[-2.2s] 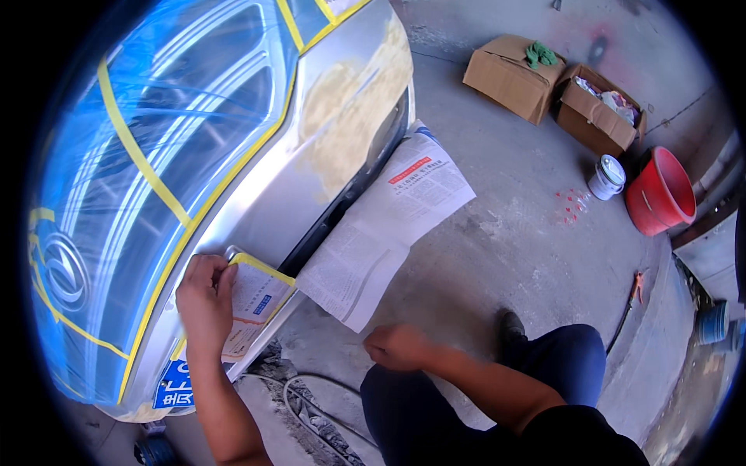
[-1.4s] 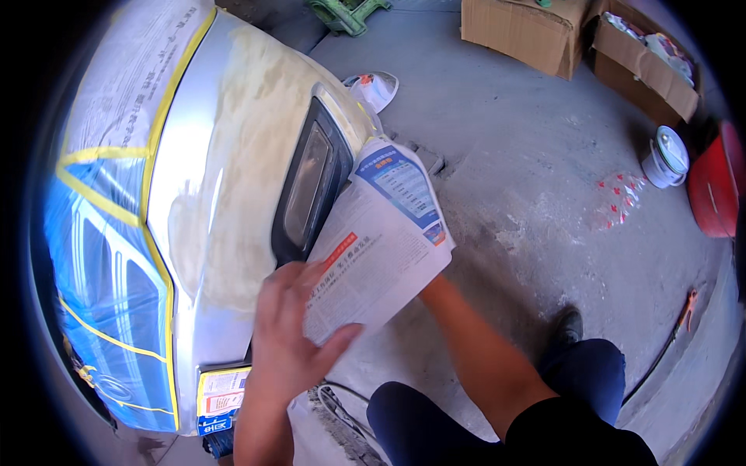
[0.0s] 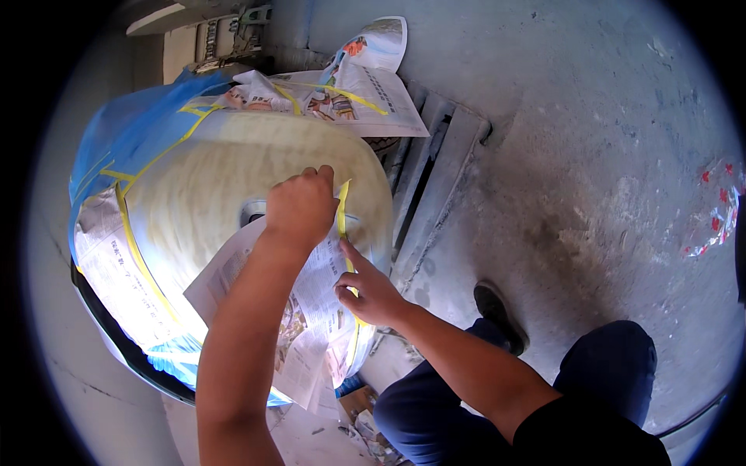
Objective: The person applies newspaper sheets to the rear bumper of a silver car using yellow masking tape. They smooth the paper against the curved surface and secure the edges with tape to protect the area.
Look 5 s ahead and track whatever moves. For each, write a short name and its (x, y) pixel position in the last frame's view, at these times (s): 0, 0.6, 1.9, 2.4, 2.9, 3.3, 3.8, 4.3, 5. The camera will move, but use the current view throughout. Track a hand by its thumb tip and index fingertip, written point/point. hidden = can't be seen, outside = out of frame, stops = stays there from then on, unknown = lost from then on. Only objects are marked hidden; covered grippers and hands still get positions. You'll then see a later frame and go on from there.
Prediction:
large newspaper sheet: (305, 297) (308, 292) (316, 292) (316, 294) (321, 303) (322, 302) (323, 308) stops
left hand: (328, 201)/(319, 190) (320, 206)/(313, 209) (306, 215)/(301, 221) (302, 217)/(298, 222) (296, 227)/(292, 234) (296, 225)/(292, 233) (294, 224)/(291, 235) stops
right hand: (339, 292)/(341, 290) (343, 291)/(345, 289) (342, 282)/(346, 281) (340, 276)/(344, 276) (341, 272)/(344, 273) (342, 269)/(345, 268) (335, 271)/(338, 269) (337, 268)/(339, 266) (338, 266)/(340, 263)

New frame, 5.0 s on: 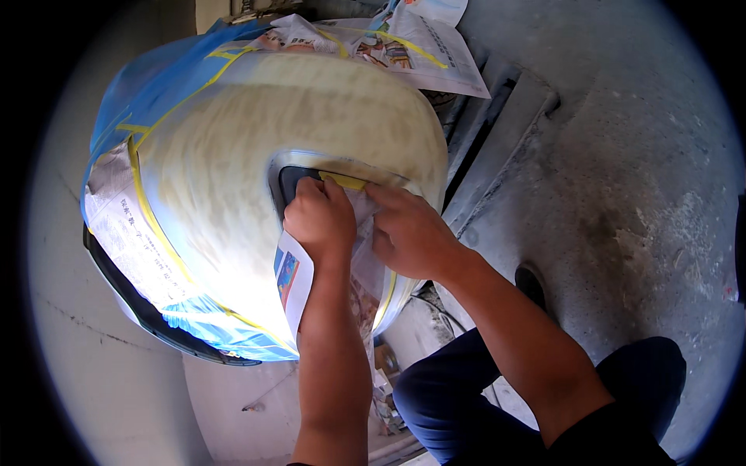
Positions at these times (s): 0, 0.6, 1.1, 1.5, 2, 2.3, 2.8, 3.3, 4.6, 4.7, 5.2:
large newspaper sheet: (359, 280) (355, 286) (329, 275) (409, 292) (445, 298) (426, 317) (388, 322) (357, 296) (367, 290) (370, 292) (348, 287)
yellow masking tape roll: hidden hidden (413, 266) (430, 234) (467, 159) (499, 87) (320, 96) (297, 154) (286, 146) (288, 146) (257, 129)
left hand: (326, 179)/(322, 192) (318, 180)/(311, 179) (386, 323)/(368, 302) (416, 356)/(402, 341) (408, 343)/(400, 336) (406, 359)/(409, 341) (361, 351)/(354, 346) (360, 361)/(360, 350) (365, 352)/(367, 344) (363, 350)/(367, 345) (365, 345)/(343, 343)
right hand: (380, 235)/(383, 230) (352, 231)/(352, 220) (379, 226)/(386, 226) (433, 217)/(425, 207) (563, 140)/(553, 123) (513, 135)/(485, 74) (406, 141)/(369, 141) (327, 174)/(328, 161) (397, 217)/(353, 183) (387, 214)/(357, 182) (312, 179)/(312, 155)

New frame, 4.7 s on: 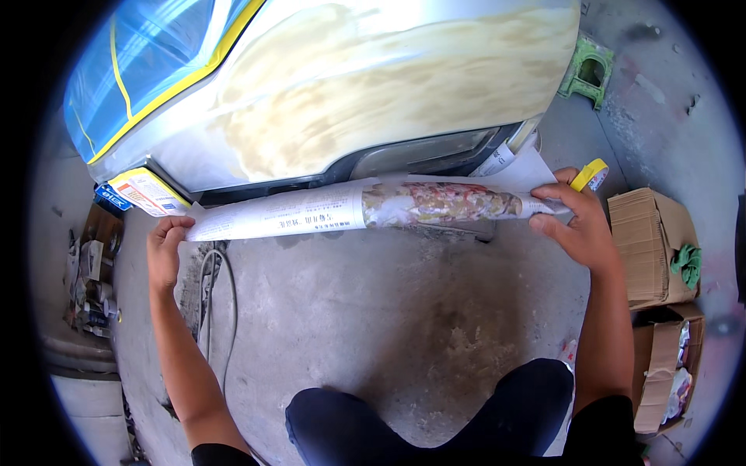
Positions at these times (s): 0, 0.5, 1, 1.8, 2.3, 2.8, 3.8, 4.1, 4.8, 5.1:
large newspaper sheet: (371, 205) (368, 177) (355, 174) (352, 172) (332, 180) (344, 173) (351, 172) (354, 173) (403, 161) (388, 156)
yellow masking tape roll: (589, 177) (593, 146) (588, 119) (595, 122) (601, 124) (607, 127) (349, 181) (422, 166) (538, 146) (561, 128)
left hand: (182, 227)/(189, 223) (200, 225)/(185, 196) (192, 207)/(190, 195) (193, 192)/(189, 186) (240, 181)/(205, 181) (255, 162)/(203, 180) (243, 168)/(192, 179) (236, 170)/(189, 179) unknown
right hand: (533, 225)/(539, 196) (531, 151)/(537, 145) (537, 130)/(538, 122) (548, 130)/(547, 125) (557, 128)/(558, 124) (571, 124)/(569, 122) (324, 212)/(305, 175) (388, 189)/(373, 156) (481, 170)/(500, 122) (507, 148)/(538, 102)

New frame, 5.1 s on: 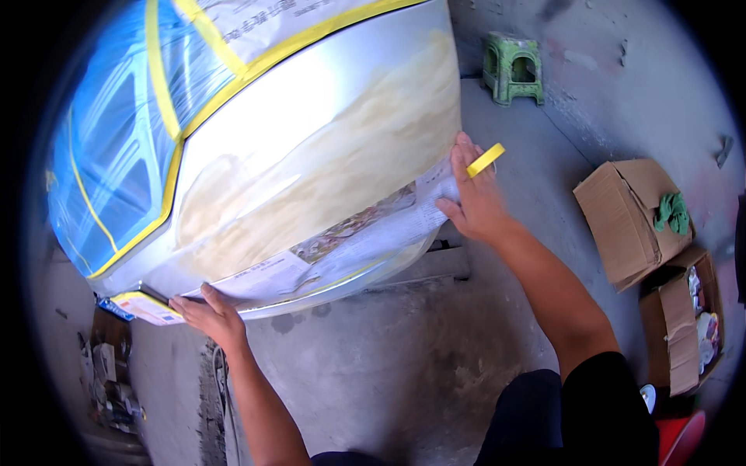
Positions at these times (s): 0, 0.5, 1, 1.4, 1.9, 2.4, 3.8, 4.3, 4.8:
large newspaper sheet: (332, 245) (282, 281) (284, 272) (276, 279) (281, 282) (280, 282) (289, 284) (300, 272) (323, 258)
yellow masking tape roll: (485, 161) (382, 308) (234, 315) (220, 318) (399, 259) (351, 294) (322, 373) (395, 231) (383, 228)
left hand: (205, 286)/(173, 295) (225, 285)/(184, 294) (205, 301)/(194, 283) (217, 319)/(211, 315) (182, 304)/(189, 305) (175, 295)/(181, 301) (213, 300)/(183, 286) (248, 296)/(208, 282) (314, 292)/(301, 257)
right hand: (441, 199)/(453, 146) (403, 344)/(392, 287) (240, 338)/(238, 317) (224, 340)/(221, 321) (386, 286)/(402, 271) (362, 319)/(374, 300) (342, 415)/(344, 399) (380, 233)/(406, 227) (373, 231)/(398, 229)

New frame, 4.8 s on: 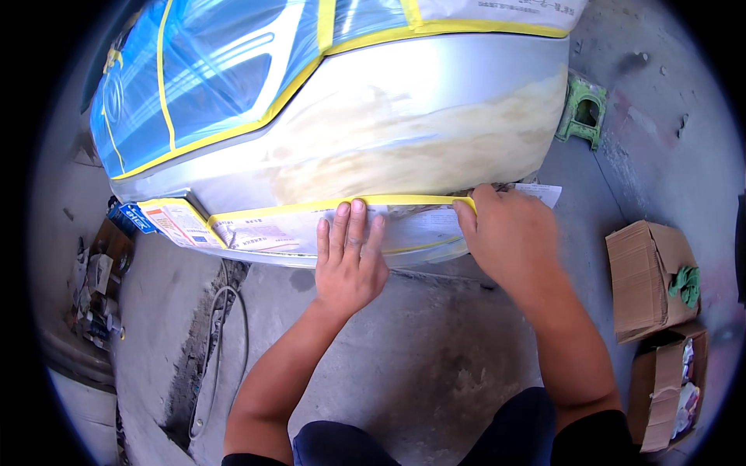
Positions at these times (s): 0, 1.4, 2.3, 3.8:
large newspaper sheet: (390, 224) (401, 223) (437, 210) (383, 219)
yellow masking tape roll: (472, 207) (537, 193) hidden (659, 307)
left hand: (371, 253)/(377, 215) (429, 232)/(458, 203) (511, 215)/(538, 189) (304, 197)/(297, 180)
right hand: (463, 208)/(484, 212) (514, 212)/(534, 211) (540, 173)/(545, 163) (654, 256)/(649, 250)

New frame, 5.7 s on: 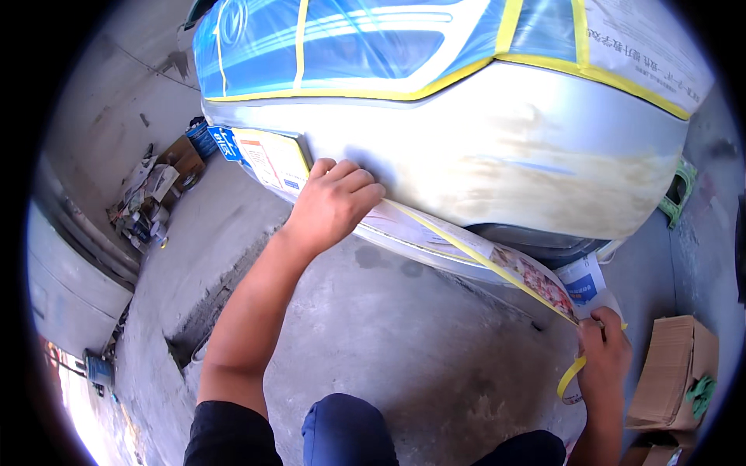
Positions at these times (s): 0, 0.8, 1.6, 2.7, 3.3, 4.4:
large newspaper sheet: (466, 247) (444, 251) (443, 251) (443, 242) (402, 238) (423, 222)
yellow masking tape roll: (574, 380) (585, 369) (602, 360) (533, 368) (437, 311) (473, 292)
left hand: (370, 203)/(377, 196) (317, 225)/(325, 215) (301, 211)/(304, 210) (309, 198)/(311, 193) (330, 199)/(330, 195) (361, 195)/(354, 181)
right hand: (582, 339)/(584, 327) (596, 326)/(597, 316) (606, 309)/(610, 302) (545, 294)/(557, 255) (441, 266)/(410, 241) (467, 238)/(448, 220)

